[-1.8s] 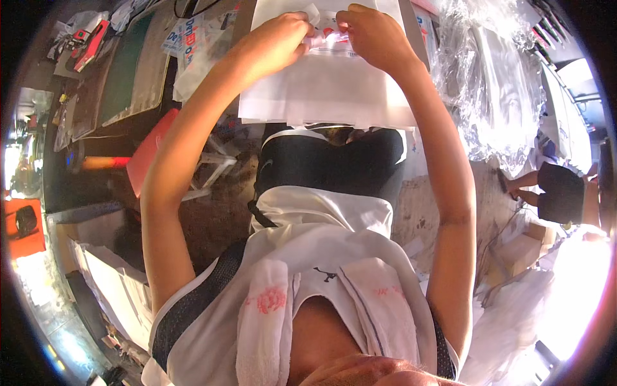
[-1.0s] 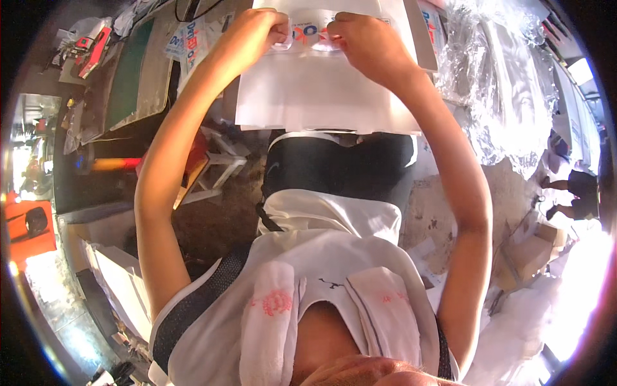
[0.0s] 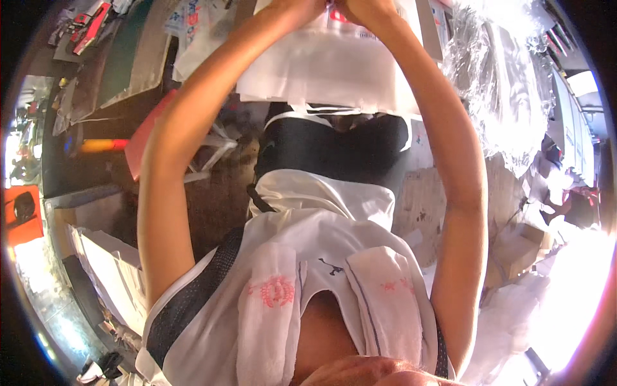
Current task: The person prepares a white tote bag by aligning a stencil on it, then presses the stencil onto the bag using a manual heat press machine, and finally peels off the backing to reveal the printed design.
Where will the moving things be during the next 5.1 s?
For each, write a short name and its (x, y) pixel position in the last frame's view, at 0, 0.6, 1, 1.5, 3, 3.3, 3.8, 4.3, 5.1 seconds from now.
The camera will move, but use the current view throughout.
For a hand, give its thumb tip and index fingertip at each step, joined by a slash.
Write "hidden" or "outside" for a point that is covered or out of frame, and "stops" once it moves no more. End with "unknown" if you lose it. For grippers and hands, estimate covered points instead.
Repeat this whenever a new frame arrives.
clear transfer film with red and blue logo: (328, 18) (322, 20) (331, 16) (337, 28) (339, 22) stops
small folded white paper: hidden hidden hidden hidden (387, 21) (382, 12) (376, 13) (356, 7) (392, 0)
white paper piece: hidden hidden hidden hidden (414, 72) (415, 68) (429, 56) (431, 77) (468, 32)
left hand: outside outside outside (328, 10)/(326, 6) (398, 31)/(394, 25) (380, 22)/(375, 21) (381, 24)/(386, 24) (360, 11)/(365, 4) (373, 11)/(386, 10)
right hand: outside/(345, 1) (328, 0)/(340, 3) outside (349, 11)/(357, 8) (420, 81)/(411, 65) (419, 80)/(410, 66) (432, 61)/(432, 48) (430, 88)/(425, 69) (456, 23)/(456, 14)

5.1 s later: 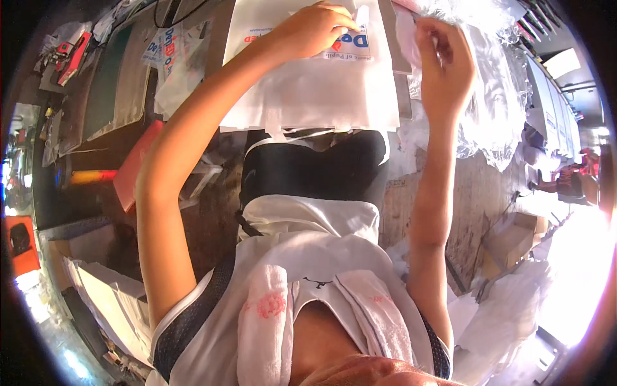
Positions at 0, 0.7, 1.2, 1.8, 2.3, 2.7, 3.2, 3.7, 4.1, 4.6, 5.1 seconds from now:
clear transfer film with red and blue logo: (310, 42) (311, 47) (297, 48) (298, 46) (307, 43) (311, 46) (316, 49) (314, 49) (315, 41) (305, 53) (307, 58)
small folded white paper: (359, 17) (342, 21) hidden hidden (342, 38) (362, 46) (354, 35) (347, 40) (319, 36) hidden hidden
white paper piece: (434, 42) (375, 59) (367, 52) (331, 49) (401, 74) (388, 93) (381, 92) (384, 93) (354, 58) (360, 58) (374, 62)
left hand: (341, 30)/(353, 28) (329, 20)/(346, 16) (296, 27)/(306, 27) (300, 32)/(308, 33) (334, 49)/(336, 44) (360, 55)/(353, 44) (359, 42)/(353, 42) (350, 43)/(349, 44) (318, 31)/(322, 29) stops
right hand: (421, 35)/(421, 26) (379, 57)/(375, 55) (362, 52)/(355, 47) (334, 44)/(333, 45) (390, 71)/(388, 64) (381, 93)/(381, 87) (381, 93)/(380, 88) (380, 93)/(378, 87) (355, 54)/(349, 49) stops

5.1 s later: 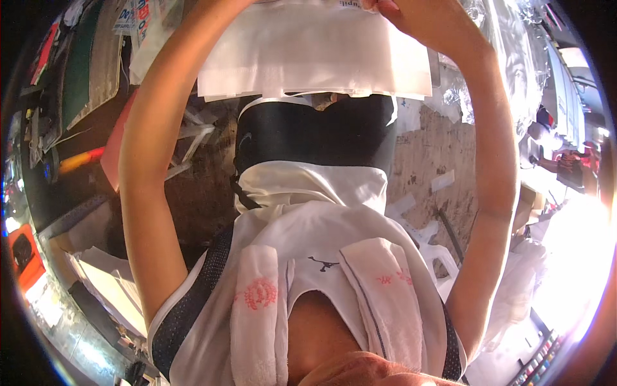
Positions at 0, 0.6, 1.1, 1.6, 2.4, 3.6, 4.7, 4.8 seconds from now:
clear transfer film with red and blue logo: (316, 3) outside outside outside outside outside outside outside
small folded white paper: hidden hidden outside outside (283, 9) outside stops
white paper piece: (404, 15) (426, 25) (397, 54) (399, 55) hidden outside outside outside
left hand: outside outside outside outside (270, 25)/(267, 16) outside outside outside
right hand: (380, 0)/outside (413, 19)/(407, 10) (390, 50)/(388, 44) (390, 50)/(387, 43) (350, 97)/(339, 78) outside outside outside

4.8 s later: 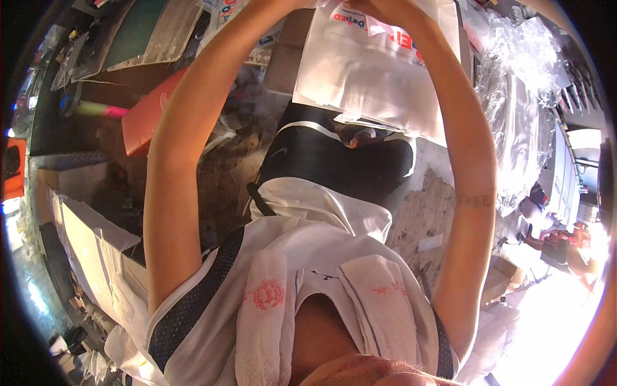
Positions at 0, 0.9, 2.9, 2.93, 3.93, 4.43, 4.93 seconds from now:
clear transfer film with red and blue logo: (379, 32) (381, 33) (390, 42) (391, 42) (388, 33) (396, 40) (389, 28)
small folded white paper: (323, 3) hidden (316, 15) stops
white paper piece: (378, 26) (385, 24) (346, 36) (346, 36) (386, 39) (352, 25) hidden
right hand: (350, 3)/outside outside (331, 36)/(339, 26) (332, 36)/(339, 26) (381, 12)/(383, 7) (339, 28)/(331, 5) (352, 17)/(337, 6)

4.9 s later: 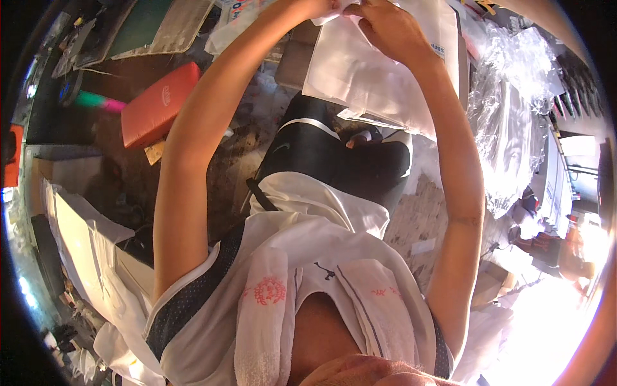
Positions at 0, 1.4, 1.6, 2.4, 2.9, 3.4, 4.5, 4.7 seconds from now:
clear transfer film with red and blue logo: (395, 35) (395, 38) (396, 41) (392, 40) (399, 45) stops
small folded white paper: (328, 16) (335, 17) (334, 14) (361, 17) (365, 28) (382, 69) (372, 72) (366, 65)
white paper piece: hidden (372, 30) (381, 21) (412, 53) hidden hidden hidden hidden
red heat press lid with wrapped handle: hidden hidden hidden hidden hidden hidden (581, 83) (584, 99)
left hand: (336, 4)/(327, 1) (341, 5)/(333, 1) outside (350, 24)/(359, 19) (356, 41)/(356, 38) (388, 58)/(397, 40) (377, 57)/(393, 39) (375, 53)/(391, 38)
right hand: (363, 22)/(351, 11) (373, 27)/(372, 17) (370, 17)/(366, 11) (424, 64)/(421, 50) (588, 156)/(592, 147) (581, 139)/(584, 131) (576, 117)/(578, 106) (574, 115)/(576, 104)

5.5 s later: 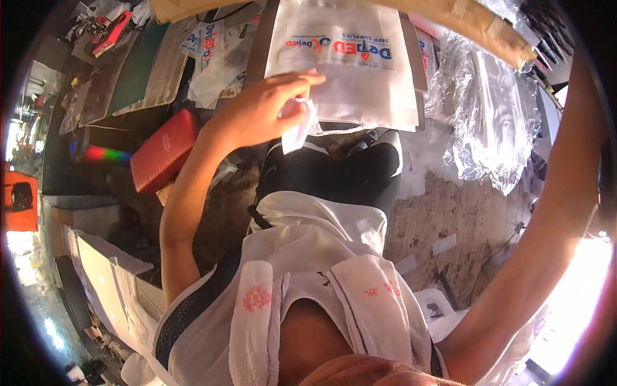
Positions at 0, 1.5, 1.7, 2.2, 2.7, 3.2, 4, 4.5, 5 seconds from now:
small folded white paper: (299, 125) (340, 87) (344, 89) hidden hidden hidden hidden hidden hidden
white paper piece: hidden (364, 117) (363, 115) (337, 42) (334, 69) (332, 67) (326, 71) stops
red heat press lid with wrapped handle: (424, 12) (329, 71) (328, 70) (329, 58) (333, 62) (331, 60) (331, 64) stops
left hand: (296, 104)/(305, 94) (353, 65)/(346, 59) (350, 67)/(347, 62) (334, 84)/(338, 67) (335, 90)/(344, 66) (334, 88)/(343, 63) (335, 89)/(344, 70) (333, 91)/(343, 74) (335, 93)/(343, 76)
right hand: (494, 16)/(490, 3) (356, 106)/(357, 99) (355, 108)/(358, 99) (348, 9)/(358, 13) (326, 31)/(330, 38) (326, 31)/(330, 38) (324, 35)/(329, 41) stops

